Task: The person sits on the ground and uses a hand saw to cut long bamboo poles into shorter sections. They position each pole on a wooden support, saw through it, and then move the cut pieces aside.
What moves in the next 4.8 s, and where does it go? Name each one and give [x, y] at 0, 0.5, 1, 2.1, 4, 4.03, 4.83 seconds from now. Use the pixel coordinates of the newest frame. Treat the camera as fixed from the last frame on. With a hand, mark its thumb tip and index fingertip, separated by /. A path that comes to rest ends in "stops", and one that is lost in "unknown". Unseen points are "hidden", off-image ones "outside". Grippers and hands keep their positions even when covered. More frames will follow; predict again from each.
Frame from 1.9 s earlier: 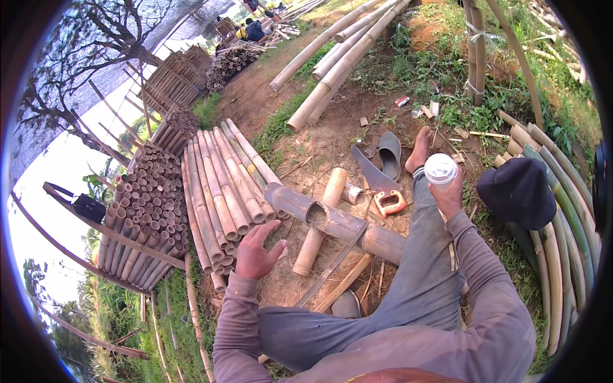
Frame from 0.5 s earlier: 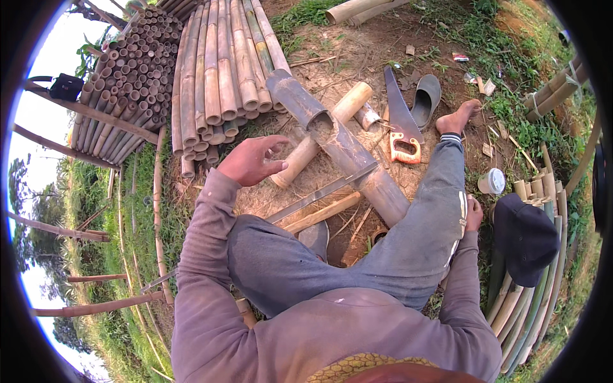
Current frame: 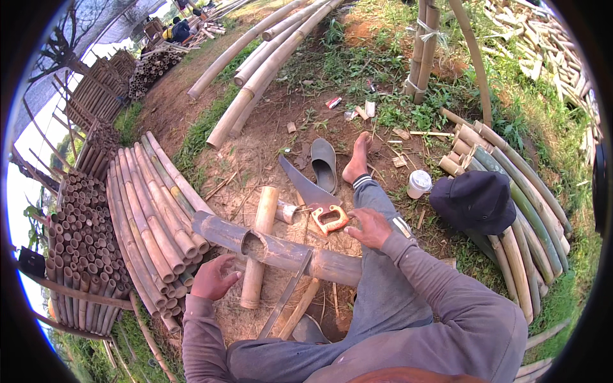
long bamboo pole: [266, 74] [273, 62] [265, 65] [331, 65] [248, 186] [252, 187] [205, 320]
left hand: [239, 276]/[231, 256] [222, 157]/[199, 149] [213, 146]/[202, 146] [311, 158]/[306, 153] [195, 369]/[198, 354] stops
right hand: [347, 229]/[350, 214] [342, 246]/[348, 235] [344, 246]/[350, 237] [345, 240]/[351, 231] [278, 146]/[283, 156] [277, 143]/[284, 151] [212, 303]/[221, 303]

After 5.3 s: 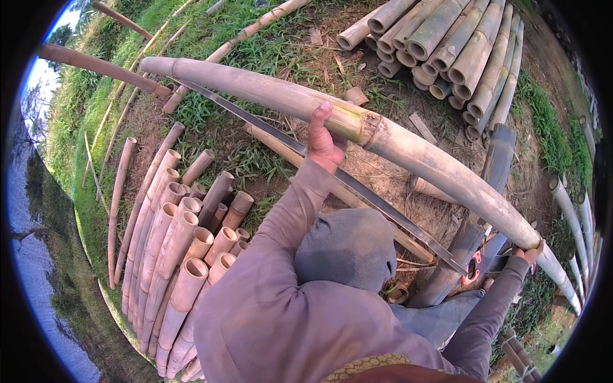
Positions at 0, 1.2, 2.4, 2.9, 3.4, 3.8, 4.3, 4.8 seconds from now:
hand saw with orange handle: [484, 259] [484, 259] [484, 259] [484, 259] [484, 259] [482, 249] [465, 305] [442, 292]
long bamboo pole: [441, 170] [458, 165] [458, 165] [503, 201] [508, 209] [501, 199] [496, 195] [497, 193]
thin bamboo measuring strip: [345, 179] [318, 164] [326, 132] [434, 139] [484, 187] [466, 167] [438, 151] [423, 146]
left hand: [319, 100]/[327, 93] [253, 106]/[260, 110] [222, 69]/[228, 65] [341, 76]/[332, 57] [430, 142]/[439, 129] [427, 137]/[437, 123] [424, 133]/[436, 121] [428, 132]/[437, 120]
right hand: [544, 234]/[537, 225] [435, 245]/[446, 234] [441, 223]/[452, 204] [460, 172]/[468, 158] [481, 204]/[494, 200] [454, 265]/[460, 260] [447, 326]/[450, 325] [408, 328]/[416, 326]

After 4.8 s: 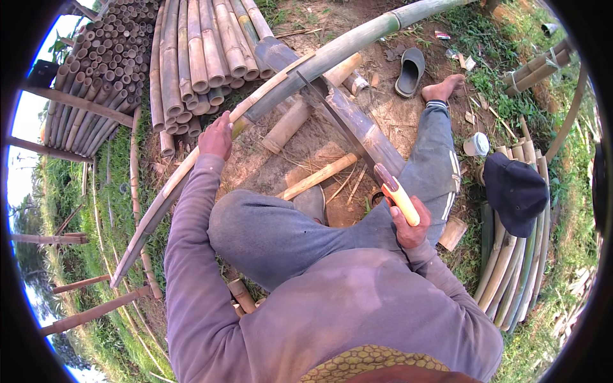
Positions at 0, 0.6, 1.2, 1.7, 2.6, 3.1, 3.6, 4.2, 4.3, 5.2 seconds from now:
hand saw with orange handle: [369, 158] [358, 159] [356, 157] [363, 164] [328, 103] [319, 107] [306, 89] [302, 82] [293, 82] [325, 119]
long bamboo pole: [311, 69] [299, 74] [300, 73] [301, 74] [305, 73] [304, 74] [304, 73] [307, 71] [301, 73] [297, 79]
thin bamboo measuring strip: [203, 147] [209, 144] [219, 133] [219, 136] [263, 176] stops
left hand: [229, 125]/[226, 113] [225, 127]/[223, 114] [222, 128]/[221, 115] [222, 133]/[218, 118] [279, 79]/[268, 82] [282, 79]/[269, 83] [286, 77]/[269, 82] [287, 77]/[268, 81] [279, 80]/[261, 79] [228, 148]/[216, 133]
right hand: [392, 209]/[396, 200] [383, 202]/[388, 203] [386, 205]/[391, 205] [396, 212]/[399, 210] [357, 151]/[366, 126] [348, 151]/[355, 127] [337, 126]/[340, 108] [327, 113]/[331, 97] [323, 114]/[327, 96] [351, 157]/[358, 135]

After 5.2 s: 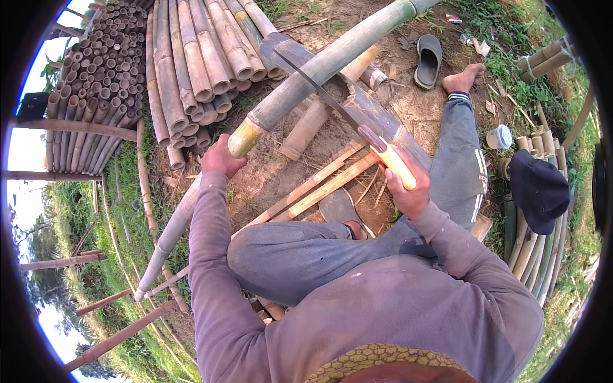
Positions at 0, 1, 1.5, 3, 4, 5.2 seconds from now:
hand saw with orange handle: [352, 124] [372, 147] [363, 138] [313, 81] stops
right hand: [384, 166]/[390, 142] [403, 195]/[409, 169] [394, 180]/[399, 155] [344, 121]/[351, 98] [346, 118]/[350, 100] [334, 106]/[337, 89]

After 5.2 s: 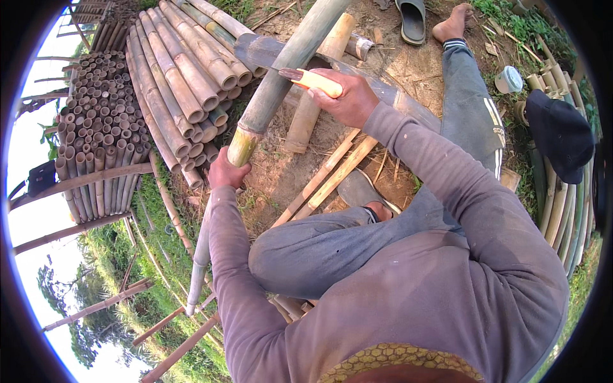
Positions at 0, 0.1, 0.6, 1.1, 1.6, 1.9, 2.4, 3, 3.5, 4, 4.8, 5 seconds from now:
hand saw with orange handle: [285, 73] [301, 85] [288, 80] [291, 84] [371, 133] [291, 83] [288, 73] [297, 81] [290, 84] [292, 87] [352, 131] [302, 95]
long bamboo pole: [290, 60] [289, 61] [287, 62] [285, 68] [289, 72] [296, 60] [303, 52] [301, 57] [294, 64] [290, 67] [280, 75] outside
left hand: [247, 165]/[230, 151] [244, 166]/[228, 151] [245, 167]/[229, 152] [245, 172]/[230, 156] [245, 175]/[230, 160] [246, 171]/[230, 158] [248, 168]/[231, 156] [249, 171]/[232, 158] [250, 169]/[233, 157] [250, 167]/[233, 155] [245, 177]/[229, 165] [244, 175]/[228, 163]
right hand: [314, 96]/[313, 76] [340, 117]/[340, 93] [317, 107]/[318, 84] [322, 116]/[322, 90] [402, 166]/[401, 138] [324, 106]/[322, 86] [321, 98]/[318, 79] [333, 109]/[330, 91] [327, 114]/[327, 92] [326, 116]/[325, 92] [383, 166]/[381, 139] [330, 122]/[329, 100]

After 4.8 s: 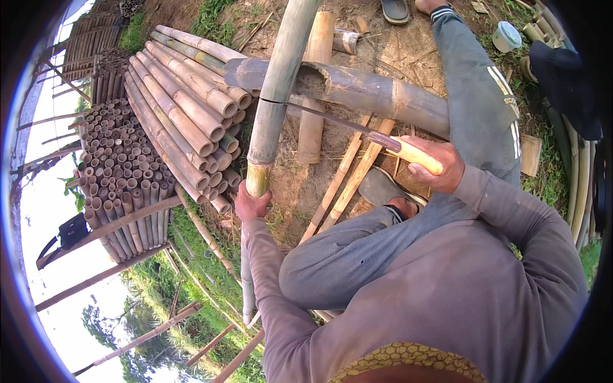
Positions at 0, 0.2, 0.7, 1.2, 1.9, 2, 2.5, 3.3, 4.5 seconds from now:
hand saw with orange handle: [359, 129] [302, 103] [384, 25] [416, 33] stops
long bamboo pole: [277, 86] outside stops
cut bamboo section with yellow band: hidden [255, 187] [259, 213] [291, 231] [302, 228] [293, 218] [260, 114] [203, 71] [198, 80]
left hand: [269, 191]/[252, 181] [268, 189]/[251, 180] [272, 211]/[252, 201] [329, 210]/[307, 182] [276, 238]/[280, 225] [271, 228]/[273, 213] [245, 101]/[254, 94] [274, 105]/[267, 100] [289, 135]/[285, 135]
right hand: [397, 159]/[389, 132] [335, 125]/[330, 102] [411, 103]/[422, 60] [379, 142]/[349, 99] [449, 127]/[419, 93] [473, 117]/[448, 78] [532, 170]/[528, 119] [282, 109]/[282, 90] [236, 70]/[228, 56]

